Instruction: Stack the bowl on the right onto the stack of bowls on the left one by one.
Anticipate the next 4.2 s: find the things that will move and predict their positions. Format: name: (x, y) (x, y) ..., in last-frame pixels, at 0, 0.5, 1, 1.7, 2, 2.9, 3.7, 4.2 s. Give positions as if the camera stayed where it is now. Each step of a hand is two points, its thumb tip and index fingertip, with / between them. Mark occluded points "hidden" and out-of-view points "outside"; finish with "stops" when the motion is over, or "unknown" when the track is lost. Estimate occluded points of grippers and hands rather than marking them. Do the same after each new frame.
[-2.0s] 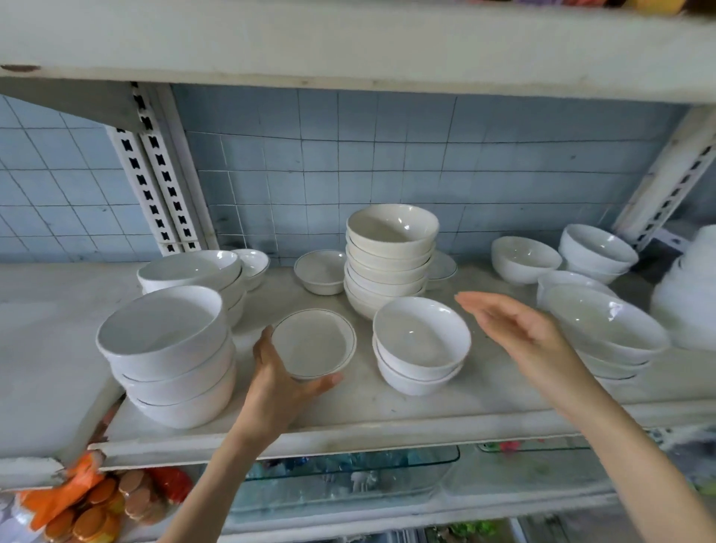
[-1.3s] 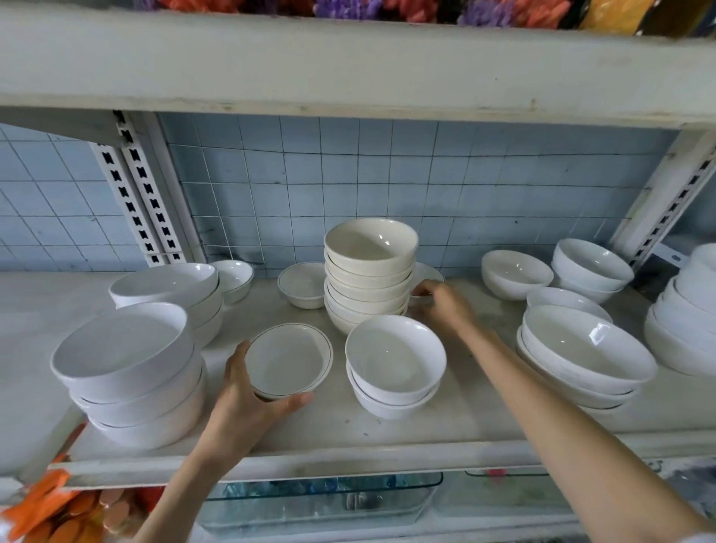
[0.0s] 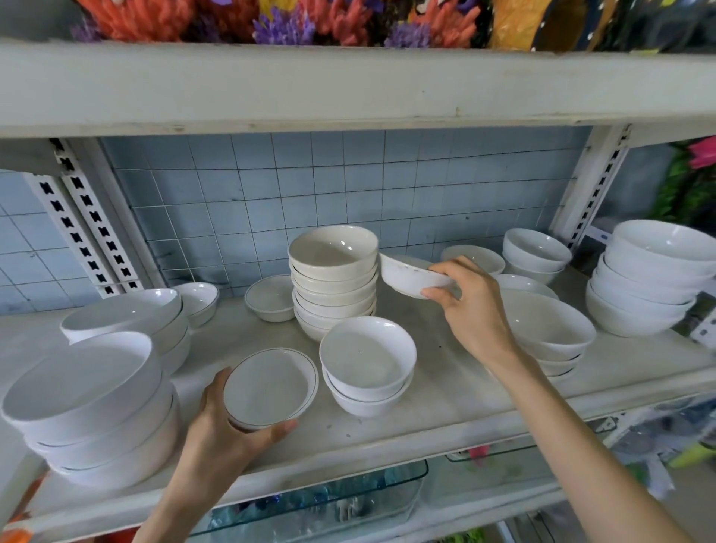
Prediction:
small dark-rimmed white bowl: (416, 277) (401, 275) (241, 390) (257, 388) (264, 389) (255, 392) stops
pair of nested white bowls: (368, 364) (368, 364) (368, 364) (368, 364) (368, 364) (368, 364) (374, 362) (396, 354)
left hand: (302, 429)/(247, 368) (288, 450)/(251, 369) (277, 442)/(246, 381) (282, 432)/(226, 363) (278, 435)/(229, 363) (276, 428)/(239, 367) (284, 446)/(240, 368) (292, 439)/(242, 366)
right hand: (427, 287)/(425, 277) (414, 291)/(415, 273) (273, 411)/(268, 402) (285, 412)/(275, 415) (309, 420)/(279, 413) (278, 452)/(286, 376) (379, 408)/(398, 395) (404, 402)/(414, 389)

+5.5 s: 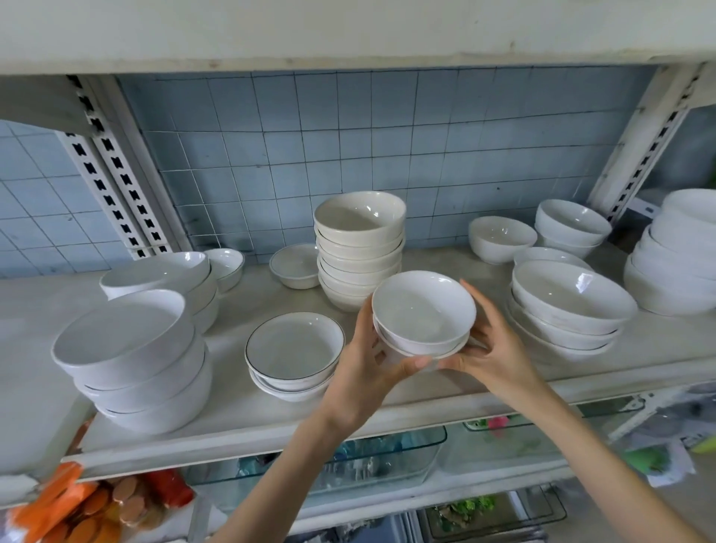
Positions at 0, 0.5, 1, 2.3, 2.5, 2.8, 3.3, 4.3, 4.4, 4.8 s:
small white dish stack: (293, 389) (293, 389) (293, 389) (293, 389) (293, 389) (293, 389) (293, 389) (291, 387) (289, 385) (273, 386)
small dark-rimmed white bowl: (295, 349) (295, 349) (295, 349) (295, 349) (295, 349) (295, 349) (295, 349) (285, 345) (282, 345) (266, 345)
pair of nested white bowls: (423, 318) (373, 282) (193, 259) (99, 301) stops
left hand: (427, 362)/(390, 294) (387, 342)/(323, 252) (205, 329)/(132, 232) (75, 336)/(24, 275) (63, 325)/(21, 277) (75, 334)/(3, 295) (288, 389)/(253, 333) (285, 369)/(245, 326) (301, 372)/(260, 324) (308, 390)/(249, 330)
right hand: (430, 366)/(456, 282) (402, 338)/(426, 232) (213, 309)/(252, 197) (135, 335)/(159, 249) (137, 328)/(152, 245) (186, 332)/(191, 274) (301, 336)/(301, 302) (308, 386)/(308, 317) (303, 384)/(308, 316) (286, 385)/(289, 316)

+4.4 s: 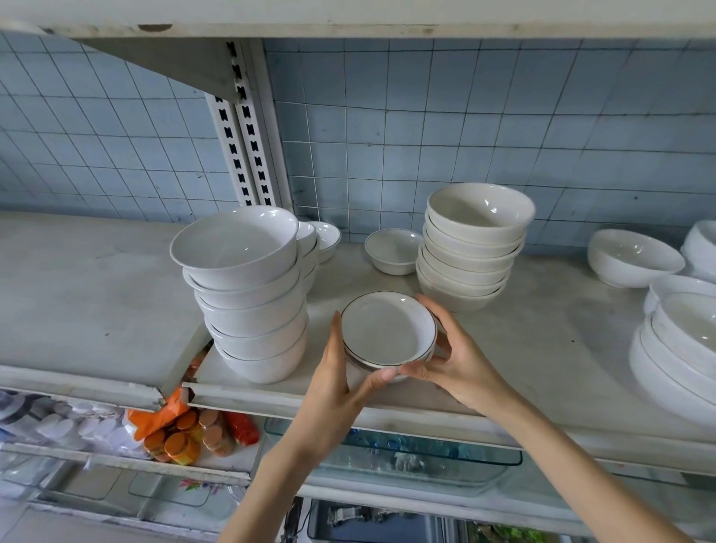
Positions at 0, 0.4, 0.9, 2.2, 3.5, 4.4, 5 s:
small white dish stack: (388, 371) (371, 367) (365, 362) (363, 366) (367, 368) (374, 370) (373, 370)
small dark-rimmed white bowl: (388, 330) (372, 326) (363, 322) (361, 323) (368, 339) (374, 360) (373, 360)
small shallow white bowl: (393, 251) (393, 251) (393, 251) (364, 257) (377, 296) (373, 319) (373, 318)
left hand: (401, 360)/(363, 303) (404, 380)/(351, 308) (396, 373)/(337, 304) (400, 372)/(327, 302) (394, 358)/(342, 303) (371, 343)/(341, 299) (362, 339)/(344, 303)
right hand: (398, 373)/(408, 305) (385, 370)/(386, 301) (396, 266)/(381, 268) (374, 266)/(364, 260) (406, 310)/(399, 306) (399, 347)/(398, 285) (394, 346)/(397, 293)

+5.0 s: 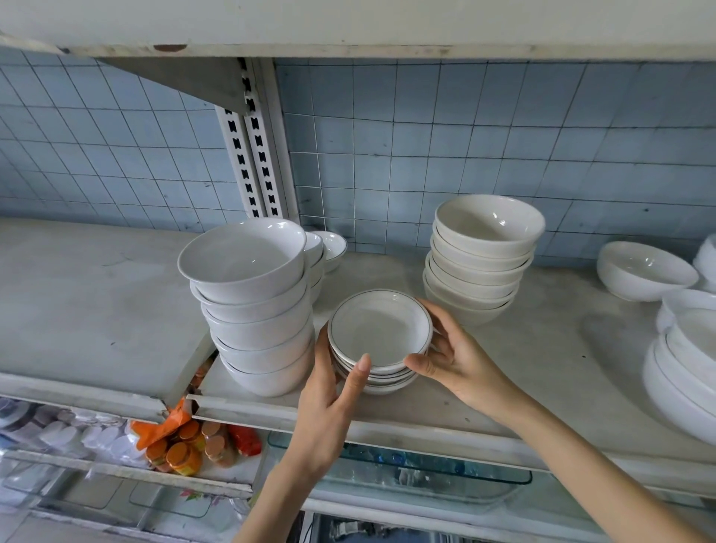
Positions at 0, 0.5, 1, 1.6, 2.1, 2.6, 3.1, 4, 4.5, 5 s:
small thin-rimmed white bowl: (333, 249) (333, 249) (333, 249) (328, 246) (330, 246) (348, 253) (354, 235) (361, 239) (386, 309) (381, 324)
left hand: (369, 354)/(351, 316) (385, 367)/(347, 317) (395, 372)/(343, 322) (403, 389)/(341, 320) (399, 390)/(337, 321) (399, 393)/(340, 320) (403, 385)/(342, 317) (403, 390)/(347, 320) stops
right hand: (402, 362)/(405, 306) (402, 365)/(406, 306) (395, 285)/(386, 260) (328, 254)/(330, 245) (330, 262)/(335, 261) (348, 266)/(359, 262) (354, 246)/(368, 246) (371, 264)/(390, 255) (402, 344)/(415, 328) (394, 355)/(411, 342)

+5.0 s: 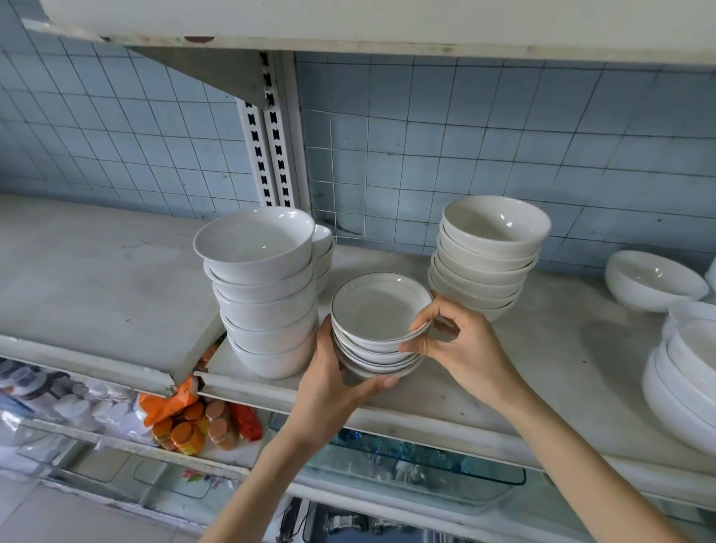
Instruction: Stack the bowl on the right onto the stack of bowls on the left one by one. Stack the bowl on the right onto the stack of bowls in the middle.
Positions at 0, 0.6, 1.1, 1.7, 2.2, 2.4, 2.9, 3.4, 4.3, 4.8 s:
small white dish stack: (378, 371) (379, 355) (380, 320) (375, 292) (376, 274) (373, 267) (372, 262) (375, 261) hidden hidden
small dark-rimmed white bowl: (378, 362) (381, 346) (382, 311) (376, 282) (376, 264) (374, 257) (373, 251) (374, 250) hidden hidden
small shallow white bowl: (379, 353) (382, 337) (381, 302) (375, 273) (375, 256) (374, 248) (373, 241) (375, 239) hidden hidden
small thin-rimmed white bowl: (381, 311) (384, 301) (384, 271) (378, 245) (376, 229) (375, 222) (375, 218) (375, 218) hidden hidden
left hand: (402, 377)/(354, 310) (408, 361)/(359, 298) (394, 328)/(364, 281) (379, 290)/(349, 251) (380, 259)/(353, 236) (371, 263)/(349, 234) (374, 262)/(355, 232) (379, 316)/(375, 289) (319, 333)/(219, 291) (317, 333)/(220, 291)
right hand: (393, 343)/(410, 332) (394, 337)/(411, 284) (385, 296)/(409, 253) (373, 259)/(409, 229) (372, 239)/(403, 216) (372, 236)/(402, 217) (374, 235)/(405, 215) (379, 283)/(395, 254) (313, 278)/(313, 253) (337, 262)/(339, 252)

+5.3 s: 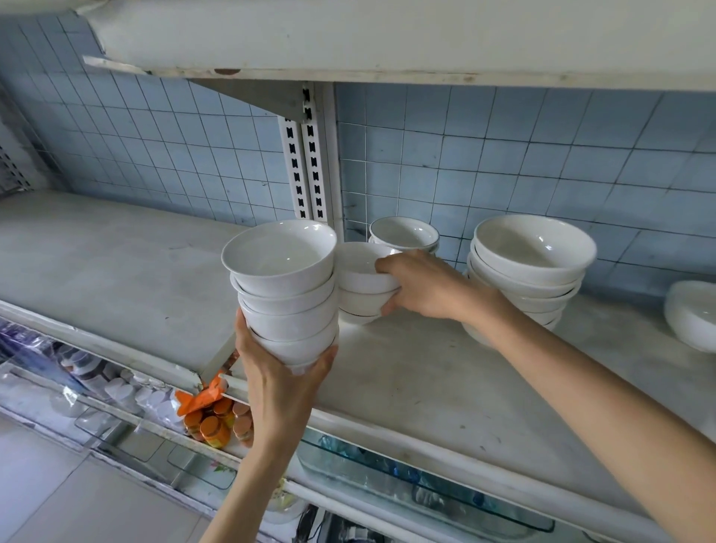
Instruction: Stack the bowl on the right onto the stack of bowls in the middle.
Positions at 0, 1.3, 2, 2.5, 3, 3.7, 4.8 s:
glossy white bowl: (366, 268) (373, 247) (422, 330) (424, 341) (440, 328) (571, 409) outside
cream bowl: (365, 301) (370, 283) (415, 368) (405, 379) (430, 358) stops
left hand: (338, 349)/(248, 301) (338, 347)/(249, 297) (342, 355)/(248, 304) (436, 385)/(383, 310) (441, 323)/(408, 271) (571, 431)/(539, 340) unknown
right hand: (380, 308)/(397, 288) (401, 288)/(412, 275) (448, 381)/(463, 362) (443, 379)/(465, 377) (457, 360)/(470, 352) (634, 480)/(640, 374) unknown

